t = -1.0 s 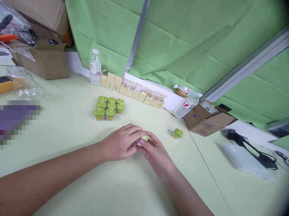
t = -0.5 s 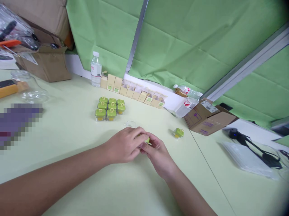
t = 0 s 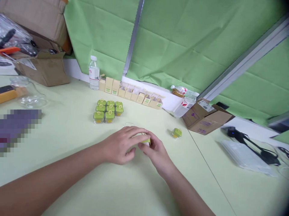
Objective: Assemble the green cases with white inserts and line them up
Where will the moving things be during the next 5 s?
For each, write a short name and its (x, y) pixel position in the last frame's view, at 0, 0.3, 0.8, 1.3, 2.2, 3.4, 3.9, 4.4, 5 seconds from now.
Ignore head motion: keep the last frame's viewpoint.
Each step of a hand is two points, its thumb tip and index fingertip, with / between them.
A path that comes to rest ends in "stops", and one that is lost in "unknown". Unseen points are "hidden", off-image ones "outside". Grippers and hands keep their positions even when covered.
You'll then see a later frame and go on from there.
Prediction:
green square lid: (146, 141) (138, 144) (135, 139) (133, 138) (139, 134) (139, 138) (139, 137) (140, 142) (144, 141)
white insert: hidden (142, 146) (146, 140) (144, 138) hidden hidden hidden hidden hidden
left hand: (132, 145)/(148, 138) (132, 146)/(144, 142) (132, 145)/(137, 135) (130, 144)/(137, 136) (139, 143)/(142, 127) (139, 145)/(141, 130) (138, 138)/(142, 139) (136, 141)/(136, 144) (129, 137)/(127, 139)
right hand: (139, 144)/(139, 131) (136, 148)/(136, 135) (142, 144)/(141, 136) (142, 143)/(144, 131) (146, 138)/(142, 131) (145, 137)/(142, 135) (144, 139)/(144, 136) (136, 151)/(138, 132) (140, 147)/(144, 135)

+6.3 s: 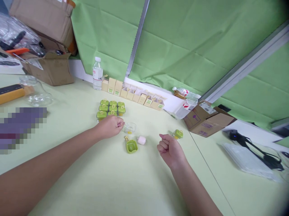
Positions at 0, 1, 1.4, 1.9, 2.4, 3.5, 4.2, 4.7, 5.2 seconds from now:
green square lid: (131, 146) (131, 146) (131, 146) (131, 146) (132, 145) (137, 147) (137, 144) (138, 145) (141, 148)
small gold ring clasp: (126, 139) (127, 138) (127, 133) (140, 138) (149, 136) hidden hidden hidden hidden
left hand: (122, 126)/(114, 126) (121, 139)/(127, 140) (126, 136)/(123, 136) (140, 140)/(140, 140) (136, 153)/(140, 140) (133, 146)/(148, 140) (134, 144)/(146, 136) (134, 144)/(147, 140) (136, 146)/(149, 142)
right hand: (159, 136)/(170, 141) (155, 134)/(158, 133) (155, 133)/(156, 133) (142, 143)/(143, 141) (147, 139)/(149, 139) (142, 145)/(138, 146) (143, 144)/(136, 143) (141, 142)/(145, 144) (141, 143)/(141, 141)

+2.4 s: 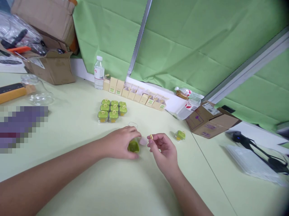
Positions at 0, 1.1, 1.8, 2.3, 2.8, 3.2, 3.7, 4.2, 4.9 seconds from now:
green square lid: (133, 146) (139, 149) (138, 146) (140, 146) (143, 149) (143, 154) (147, 148) (145, 148) (147, 145)
left hand: (138, 155)/(142, 141) (134, 147)/(150, 142) (135, 145)/(148, 137) (136, 145)/(149, 141) (137, 147)/(151, 144) (137, 150)/(151, 150) (141, 154)/(154, 139) (144, 141)/(141, 143) (142, 142)/(142, 143)
right hand: (149, 140)/(151, 140) (144, 146)/(139, 148) (144, 145)/(138, 144) (143, 143)/(147, 145) (142, 145)/(142, 142) (143, 147)/(145, 146) (146, 145)/(148, 146) (144, 146)/(147, 146) (146, 141)/(148, 145)

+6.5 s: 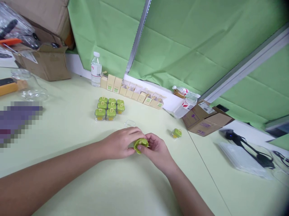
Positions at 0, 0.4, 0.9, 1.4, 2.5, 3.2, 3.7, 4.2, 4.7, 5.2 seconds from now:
green square lid: (141, 145) (141, 145) (140, 145) (141, 145) (143, 144) (140, 142) (132, 127) (132, 131) (133, 133) (134, 137)
white insert: hidden hidden hidden hidden hidden hidden (141, 139) (143, 136) (148, 138) (144, 137)
small gold ring clasp: hidden (139, 143) (138, 143) (139, 143) (142, 141) (139, 139) (130, 126) hidden hidden hidden
left hand: (134, 147)/(147, 141) (133, 142)/(145, 140) (133, 140)/(142, 141) (133, 142)/(141, 141) (138, 138)/(139, 138) (136, 147)/(148, 133) (133, 131)/(137, 120) (130, 135)/(139, 125) (132, 136)/(141, 127) (133, 140)/(140, 133)
right hand: (138, 146)/(142, 144) (140, 144)/(141, 143) (139, 144)/(140, 143) (140, 143)/(139, 142) (143, 141)/(142, 140) (141, 140)/(140, 138) (140, 143)/(140, 135) (143, 138)/(142, 134) (149, 136)/(143, 131) (143, 139)/(146, 133)

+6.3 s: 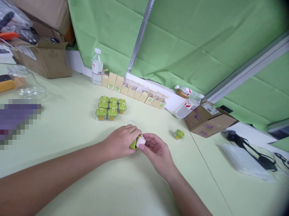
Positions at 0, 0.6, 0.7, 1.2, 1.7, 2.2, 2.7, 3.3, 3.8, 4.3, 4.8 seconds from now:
green square lid: (135, 143) (135, 144) (135, 144) (135, 144) (134, 146) (135, 147) (135, 149) (139, 147) (139, 145) (139, 144) (150, 138)
white insert: (140, 142) (140, 143) (140, 144) (140, 144) (139, 146) (139, 146) (139, 147) (143, 145) (139, 145) (138, 143) (146, 135)
left hand: (137, 145)/(139, 140) (139, 148)/(143, 138) (140, 150)/(144, 138) (141, 149)/(144, 139) (142, 151)/(143, 139) (140, 151)/(144, 140) (139, 153)/(143, 145) (144, 152)/(151, 140) (146, 155)/(149, 141) (147, 153)/(149, 138) (143, 147)/(143, 121)
right hand: (141, 146)/(142, 137) (140, 148)/(141, 141) (139, 149)/(140, 142) (140, 148)/(139, 140) (141, 151)/(138, 143) (138, 151)/(141, 141) (137, 153)/(142, 144) (141, 150)/(145, 139) (145, 146)/(141, 140) (148, 139)/(144, 142) (151, 135)/(147, 137)

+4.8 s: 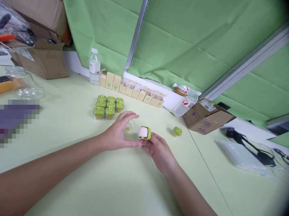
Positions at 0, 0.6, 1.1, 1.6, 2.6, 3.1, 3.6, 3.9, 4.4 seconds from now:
green square lid: (146, 134) (144, 136) (138, 141) (136, 142) (176, 137) stops
clear plastic case base: (129, 126) (134, 141) (131, 143) (131, 143) (174, 140) stops
small gold ring clasp: hidden (151, 134) (142, 139) (141, 139) (180, 136) (181, 131) (179, 136) stops
green-lidded clear case: (110, 112) (110, 112) (110, 112) (110, 112) (110, 112) (110, 112) (113, 112) (136, 138) (141, 140)
left hand: (140, 144)/(140, 118) (138, 149)/(142, 130) (139, 151)/(144, 132) (138, 151)/(144, 133) (135, 141)/(139, 128) (134, 134)/(138, 126) (109, 112)/(115, 110) (134, 131)/(139, 133) (138, 131)/(142, 133)
right hand: (148, 132)/(145, 135) (151, 134)/(149, 133) (142, 140)/(139, 140) (141, 141)/(137, 140) (182, 136)/(180, 138) (181, 131)/(181, 129) (147, 140)/(144, 142) (143, 144)/(141, 138) (138, 148)/(139, 134)

